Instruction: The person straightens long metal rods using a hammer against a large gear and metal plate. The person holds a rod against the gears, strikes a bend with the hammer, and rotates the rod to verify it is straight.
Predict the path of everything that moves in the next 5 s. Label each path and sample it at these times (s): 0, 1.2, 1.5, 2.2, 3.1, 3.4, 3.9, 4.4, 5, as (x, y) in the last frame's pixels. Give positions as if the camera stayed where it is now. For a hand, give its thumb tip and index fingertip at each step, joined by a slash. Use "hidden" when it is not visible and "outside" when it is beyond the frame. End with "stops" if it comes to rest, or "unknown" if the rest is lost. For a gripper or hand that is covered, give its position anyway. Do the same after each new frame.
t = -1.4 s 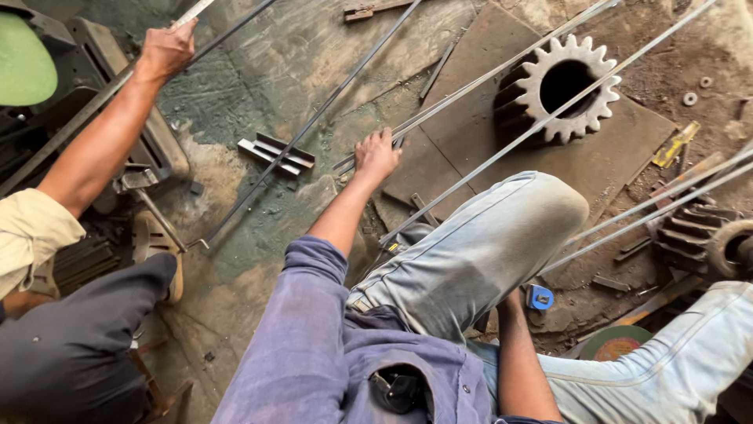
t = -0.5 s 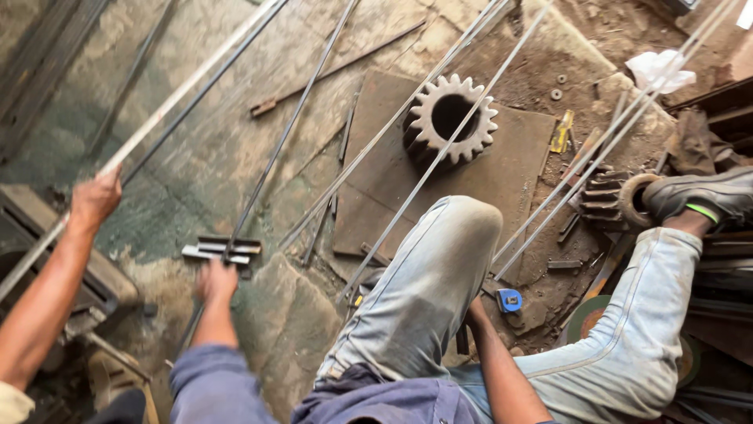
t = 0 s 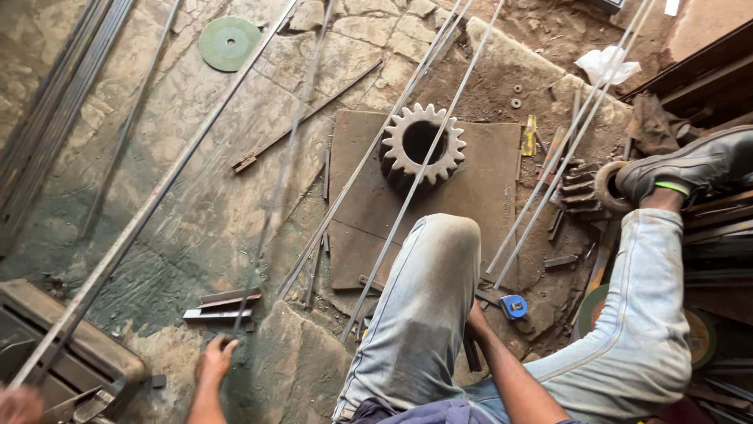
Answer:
long light-grey square metal rod: (435, 141) (443, 124) (444, 118) (647, 103) (429, 148) (437, 164) (445, 149) (447, 144) (446, 142)
hammer with dark handle: (471, 346) (462, 342) (463, 344) (466, 349) (461, 351) (456, 350) (475, 283) (480, 162) (498, 141)
long dark-grey metal rod: (292, 141) (310, 124) stops
left hand: (243, 332)/(234, 330) (362, 276)/(363, 285) (382, 265)/(377, 279) outside (332, 338)/(327, 328) (370, 276)/(362, 271) (411, 208)/(409, 213) (406, 219)/(403, 220) (381, 250)/(385, 264)
right hand: (448, 293)/(446, 285) (437, 298)/(455, 270) (441, 301)/(456, 276) (436, 300)/(441, 295) (446, 300)/(441, 299) (445, 298)/(446, 289) (460, 284)/(461, 272) (477, 197)/(481, 185) (490, 179)/(494, 164)

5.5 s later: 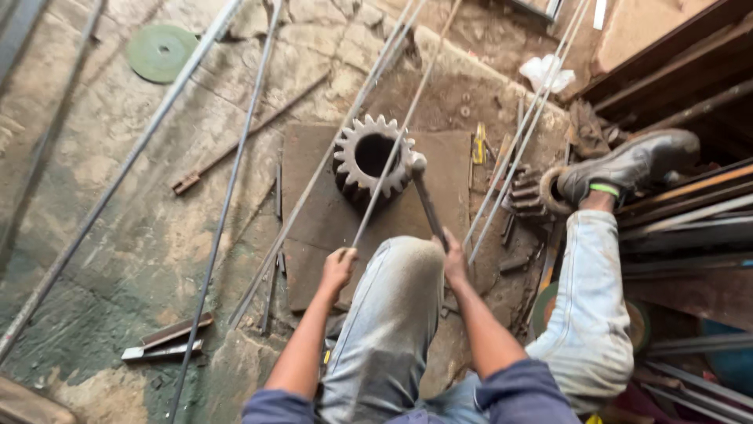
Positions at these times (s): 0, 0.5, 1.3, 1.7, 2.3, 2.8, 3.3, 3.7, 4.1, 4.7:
long light-grey square metal rod: (398, 141) (388, 149) (370, 191) (373, 185) (369, 187) (388, 158) (416, 125) (421, 113) (482, 107) (695, 148)
hammer with dark handle: (426, 200) (427, 209) (433, 153) (438, 168) (433, 148) (410, 210) (413, 219) (416, 218) stops
left hand: (352, 250)/(354, 259) (348, 241)/(353, 248) (288, 408)/(284, 396) (303, 379)/(305, 378) (305, 363)/(308, 386) (345, 279)/(338, 276) (350, 257)/(346, 243) (335, 268)/(330, 261) (404, 260)/(407, 269) (668, 185)/(706, 210)
right hand: (433, 238)/(440, 225) (431, 251)/(433, 236) (435, 196)/(435, 191) (440, 206)/(437, 211) (434, 192)/(432, 191) (435, 246)/(431, 251) (431, 276)/(434, 268) (428, 281)/(436, 265) (437, 284)/(440, 267) (430, 289)/(437, 281)

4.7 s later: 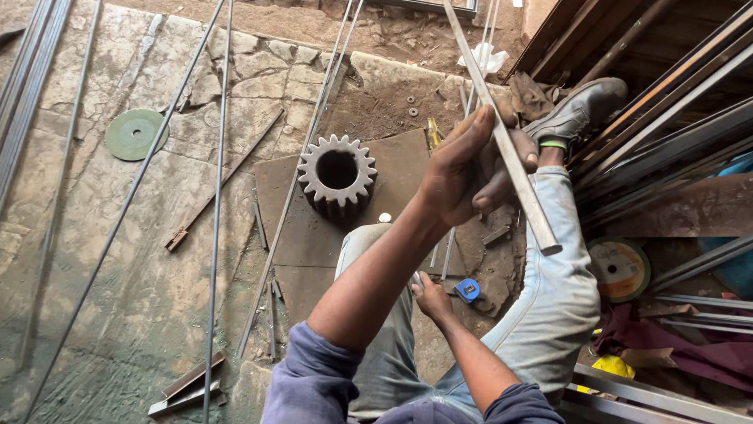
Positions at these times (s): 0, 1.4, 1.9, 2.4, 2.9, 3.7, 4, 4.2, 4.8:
long light-grey square metal rod: (476, 77) (336, 168) (351, 184) (348, 180) (318, 193) (283, 235) (291, 233) (308, 201) (301, 182)
hammer with dark handle: (385, 220) (379, 226) (385, 226) (382, 225) (371, 232) (333, 223) (335, 216) (346, 209) hidden
left hand: (476, 112)/(507, 121) (313, 302)/(314, 316) (324, 291)/(322, 294) (336, 246)/(335, 248) (307, 271)/(307, 270) (273, 409)/(267, 405) outside outside (275, 319)/(269, 316)
right hand: (413, 285)/(419, 276) (413, 285)/(418, 280) (416, 281)/(418, 280) (395, 276)/(391, 275) (388, 278)/(382, 275) (363, 273)/(357, 275) (368, 263)/(363, 264) (380, 253)/(374, 254) (398, 275)/(394, 275)

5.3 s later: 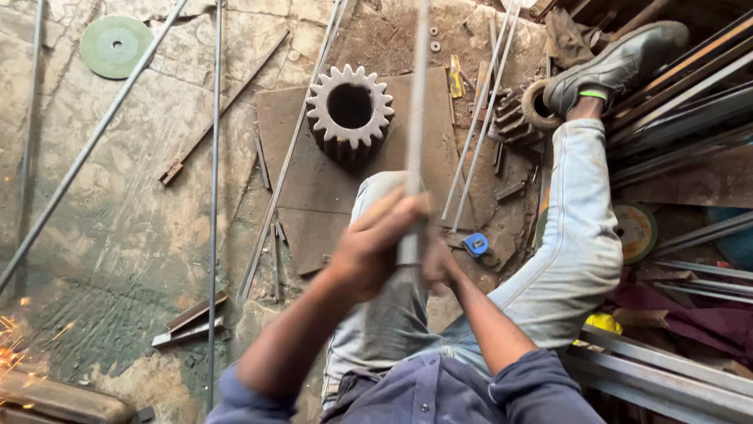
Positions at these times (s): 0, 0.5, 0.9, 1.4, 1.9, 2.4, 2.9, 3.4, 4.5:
long light-grey square metal rod: (419, 88) (568, 54) (562, 43) (391, 91) (363, 114) (364, 114) (366, 115) (380, 80) (602, 42)
hammer with dark handle: hidden hidden hidden hidden (434, 147) (396, 126) (395, 129) (401, 149) (392, 172)
left hand: (404, 205)/(427, 201) (579, 139)/(616, 161) (571, 123)/(607, 152) (371, 203)/(380, 215) (337, 226)/(339, 240) (337, 229)/(337, 243) (328, 262)/(328, 278) (341, 233)/(340, 235) (597, 88)/(627, 112)
right hand: (422, 249)/(419, 246) (425, 252)/(424, 249) (425, 251)/(424, 247) (415, 249)/(411, 245) (442, 198)/(441, 191) (415, 157)/(419, 150) (416, 157)/(417, 155) (424, 195)/(422, 188) (424, 244)/(429, 255)

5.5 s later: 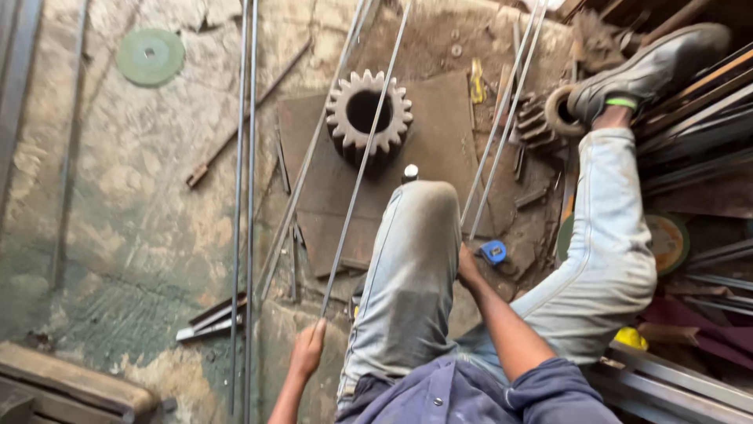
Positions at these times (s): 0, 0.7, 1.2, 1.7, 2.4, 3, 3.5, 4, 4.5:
long light-grey square metal rod: (373, 132) (385, 107) (387, 113) (388, 117) (395, 97) (405, 96) (385, 130) (388, 124) (385, 112)
hammer with dark handle: (411, 175) (412, 179) (446, 163) (422, 123) (424, 146) (431, 153) (446, 102) (421, 144) (425, 154)
left hand: (321, 320)/(323, 328) (367, 172)/(369, 175) (372, 190)/(373, 191) (371, 198)/(372, 200) (374, 198)/(377, 202) (382, 201)/(383, 211) (361, 257)/(361, 279) (367, 233)/(370, 251) (375, 195)/(374, 201)
right hand: (444, 246)/(446, 245) (443, 250)/(443, 247) (461, 207)/(456, 207) (438, 158)/(437, 155) (441, 186)/(439, 183) (445, 197)/(440, 195) (451, 150)/(448, 150) (438, 180)/(437, 183) (453, 194)/(446, 195)

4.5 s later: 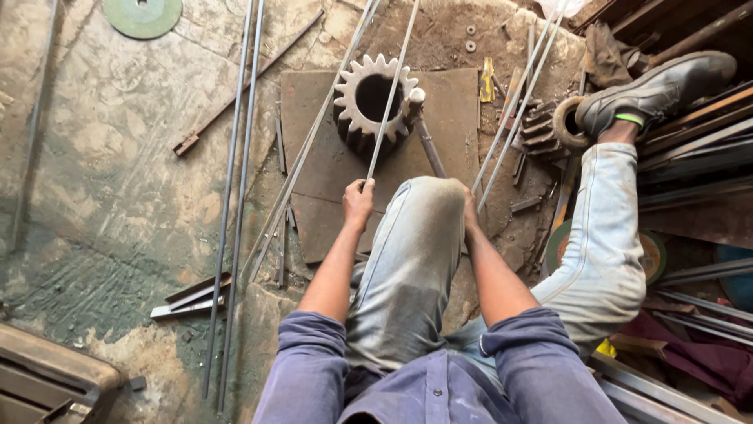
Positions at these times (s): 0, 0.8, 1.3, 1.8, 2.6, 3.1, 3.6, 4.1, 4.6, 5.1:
long light-grey square metal rod: (392, 94) (376, 137) (386, 130) (404, 67) (408, 58) (422, 46) (556, 6) outside outside outside
hammer with dark handle: (427, 144) (445, 102) (440, 129) (428, 156) stops
left hand: (371, 180)/(369, 186) (328, 317)/(330, 319) (328, 322)/(329, 325) (375, 167)/(371, 157) (355, 202)/(352, 203) (351, 208)/(349, 205) (497, 155)/(499, 174) (745, 70)/outside outside (700, 57)/(715, 119)
right hand: (451, 188)/(443, 188) (453, 152)/(443, 164) (445, 165)/(441, 178) (441, 222)/(440, 220) (442, 228)/(438, 237) (445, 229)/(442, 238) stops

